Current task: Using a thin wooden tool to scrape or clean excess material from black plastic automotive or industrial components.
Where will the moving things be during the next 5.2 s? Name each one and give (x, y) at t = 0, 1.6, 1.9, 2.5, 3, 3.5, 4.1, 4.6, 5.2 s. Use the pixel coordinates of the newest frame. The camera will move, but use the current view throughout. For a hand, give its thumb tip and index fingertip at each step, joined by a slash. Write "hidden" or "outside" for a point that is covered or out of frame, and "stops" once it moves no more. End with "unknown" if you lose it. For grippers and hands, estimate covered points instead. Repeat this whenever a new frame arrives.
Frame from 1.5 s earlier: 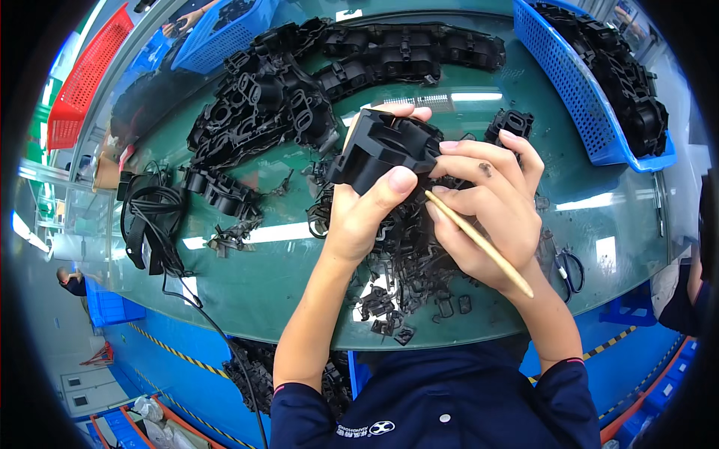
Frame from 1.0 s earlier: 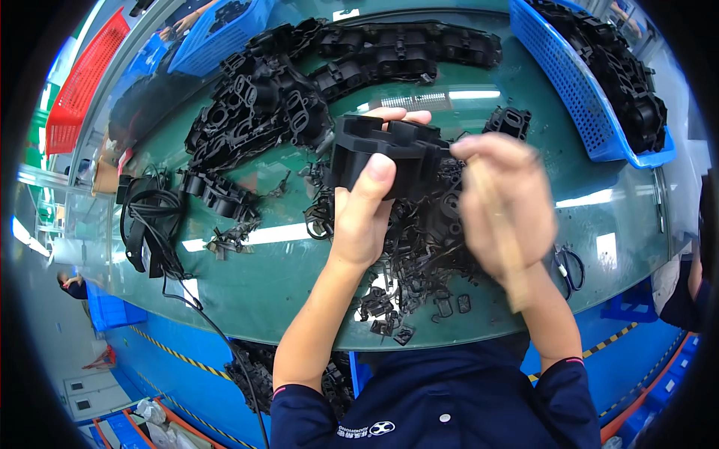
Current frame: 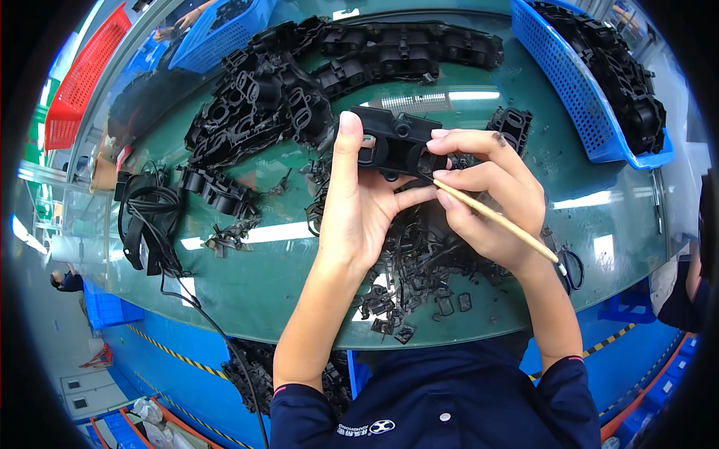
black plastic two-port housing: (398, 144) (400, 138) (382, 156) (398, 180) (406, 185) (408, 179) (408, 169) (392, 158) (389, 166)
wooden-handled scraping blade: (494, 220) (491, 211) (491, 212) (529, 188) (521, 208) (512, 215) (550, 170) (535, 175) (514, 207)
left hand: (339, 111)/(401, 123) (365, 118)/(384, 119) (370, 129)/(369, 119) (370, 143)/(393, 115) (418, 182)/(417, 130) (438, 176)/(420, 133) (368, 128)/(414, 112) (375, 126)/(368, 109) (427, 160)/(378, 111)
right hand: (445, 188)/(451, 175) (443, 178)/(447, 164) (442, 180)/(448, 166) (474, 170)/(478, 153) (460, 201)/(461, 186) (451, 194)/(459, 183) (505, 136)/(504, 129) (482, 150)/(486, 137) (452, 201)/(452, 186)

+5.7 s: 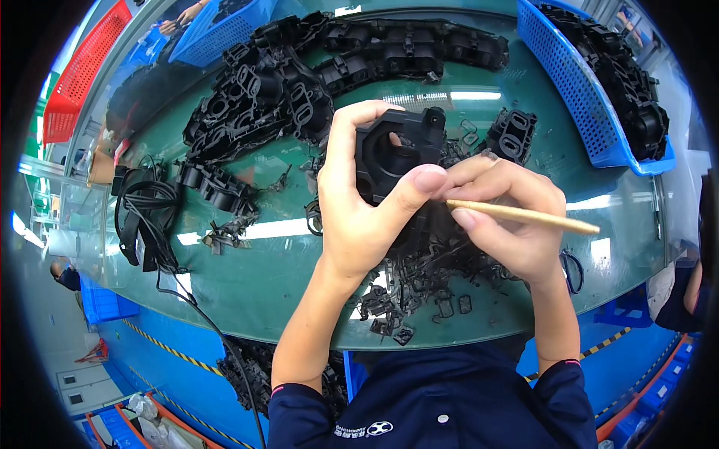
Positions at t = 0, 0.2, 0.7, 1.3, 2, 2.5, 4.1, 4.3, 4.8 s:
black plastic two-port housing: (402, 168) (403, 172) (398, 168) (389, 164) (404, 151) (400, 149) (417, 178) (406, 179) (397, 168)
wooden-handled scraping blade: (520, 216) (502, 240) (510, 224) (544, 190) (531, 187) (525, 204) (540, 170) (552, 153) (555, 169)
left hand: (450, 173)/(392, 112) (447, 163)/(390, 115) (431, 150)/(384, 114) (381, 129)/(380, 118) (399, 146)/(390, 117) (384, 151)/(404, 126) (387, 138)/(408, 140) (388, 141)/(398, 139) (318, 145)/(398, 108)
right hand: (456, 214)/(458, 200) (445, 215)/(451, 202) (449, 199)/(454, 187) (492, 165)/(490, 153) (474, 174)/(470, 163) (463, 187)/(468, 172) (491, 174)/(483, 160) (534, 150)/(515, 147) (503, 154)/(499, 140)

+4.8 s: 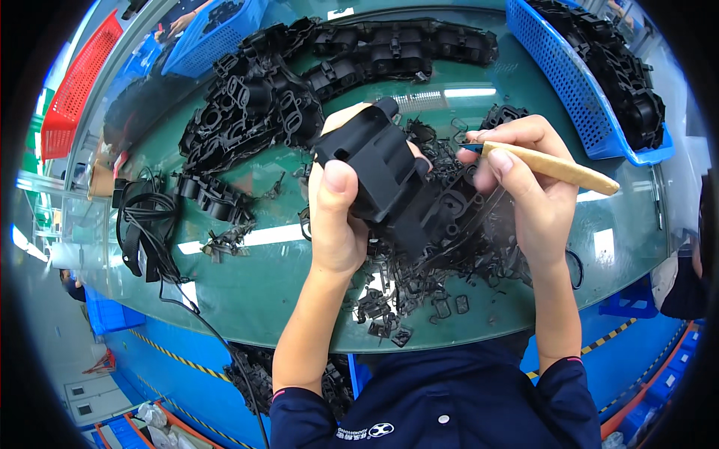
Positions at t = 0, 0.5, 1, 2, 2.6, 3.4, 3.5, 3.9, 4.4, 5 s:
black plastic two-port housing: (382, 174) (380, 184) (367, 183) (377, 188) (375, 190) (369, 192) (373, 192) (380, 191) (379, 195) (400, 203)
wooden-handled scraping blade: (545, 166) (529, 200) (492, 237) (470, 253) (459, 262) (482, 253) (477, 255) (467, 263) (538, 187) (499, 233)
left hand: (299, 157)/(383, 113) (367, 140)/(386, 123) (386, 168)/(372, 120) (416, 174)/(382, 134) (401, 154)/(381, 147) (398, 171)/(376, 131) (407, 176)/(379, 133) (419, 181)/(381, 132) (391, 167)/(391, 138) (430, 218)/(408, 145)
right hand: (490, 154)/(485, 139) (460, 186)/(462, 169) (430, 212)/(436, 196) (430, 213)/(428, 197) (420, 211)/(428, 216) (430, 219)/(423, 205) (427, 219)/(423, 203) (425, 220)/(424, 205) (478, 173)/(484, 156) (452, 187)/(455, 172)

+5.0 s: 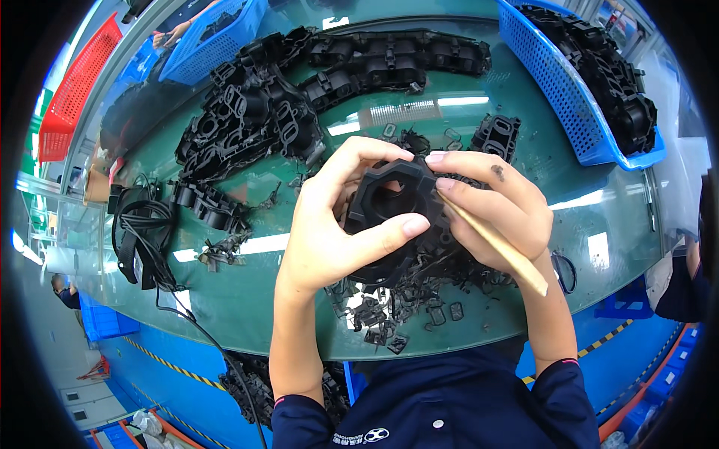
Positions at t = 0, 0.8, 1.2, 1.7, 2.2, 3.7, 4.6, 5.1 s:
black plastic two-port housing: (395, 213) (393, 192) (402, 184) (363, 150) (363, 144) (381, 182) stops
wooden-handled scraping blade: (492, 240) (547, 154) (519, 206) (483, 245) (474, 248) (528, 214) (491, 245) (478, 252)
left hand: (424, 227)/(403, 156) (370, 184)/(402, 154) (370, 171)/(409, 154) (400, 177)/(357, 126) (389, 163)/(335, 116) (307, 223)/(390, 136) (362, 156)/(391, 143) (356, 148)/(392, 143)
right hand: (445, 197)/(449, 182) (509, 134)/(503, 128) (460, 196)/(466, 177) (428, 222)/(431, 208) (425, 217)/(428, 205) (471, 196)/(476, 177) (430, 233)/(434, 220) (423, 231)/(424, 219)

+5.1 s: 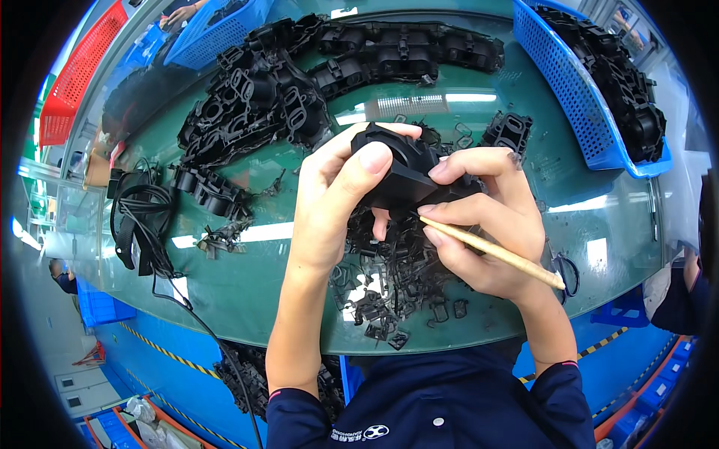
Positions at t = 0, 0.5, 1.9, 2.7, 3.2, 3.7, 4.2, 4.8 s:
black plastic two-port housing: (399, 174) (404, 175) (413, 158) (429, 170) (431, 169) (430, 164) (429, 165) (398, 163)
wooden-handled scraping blade: (490, 250) (481, 265) (521, 265) (516, 261) (523, 252) (531, 233) (535, 213) (490, 271)
left hand: (373, 134)/(406, 134) (386, 144)/(414, 139) (351, 234)/(365, 102) (409, 283)/(385, 131) (410, 287)/(383, 127) (413, 267)/(379, 127) (404, 270)/(379, 125) (355, 207)/(334, 110)
right hand: (435, 226)/(437, 213) (434, 229)/(432, 219) (461, 226)/(488, 202) (458, 210)/(475, 199) (460, 208)/(484, 201) (465, 203)/(488, 201) (467, 204)/(485, 202) (451, 231)/(463, 221)

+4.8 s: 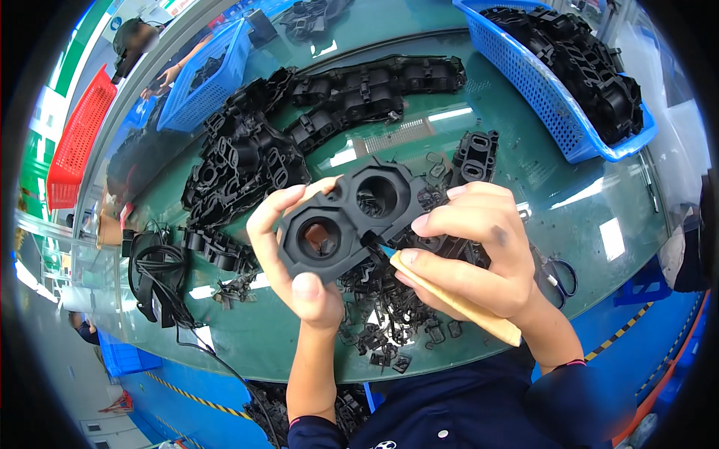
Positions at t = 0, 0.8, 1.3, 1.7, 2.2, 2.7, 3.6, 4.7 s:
black plastic two-port housing: (351, 219) (367, 229) (367, 229) (366, 229) (371, 231) (367, 230) (372, 228) (367, 223)
wooden-handled scraping blade: (452, 296) (454, 289) (457, 284) (450, 283) (429, 307) (447, 296) (445, 295) (453, 289)
left hand: (312, 265)/(297, 179) (350, 220)/(359, 178) (359, 218)/(362, 179) (363, 213)/(363, 181) (309, 196)/(356, 184) (323, 200)/(357, 176) (345, 205)/(360, 177) (331, 196)/(355, 180)
right hand: (415, 265)/(414, 259) (405, 280)/(411, 268) (407, 282)/(415, 269) (404, 284)/(408, 268) (397, 270)/(410, 268) (401, 279)/(405, 269) (405, 278)/(404, 269) (412, 272)/(420, 261)

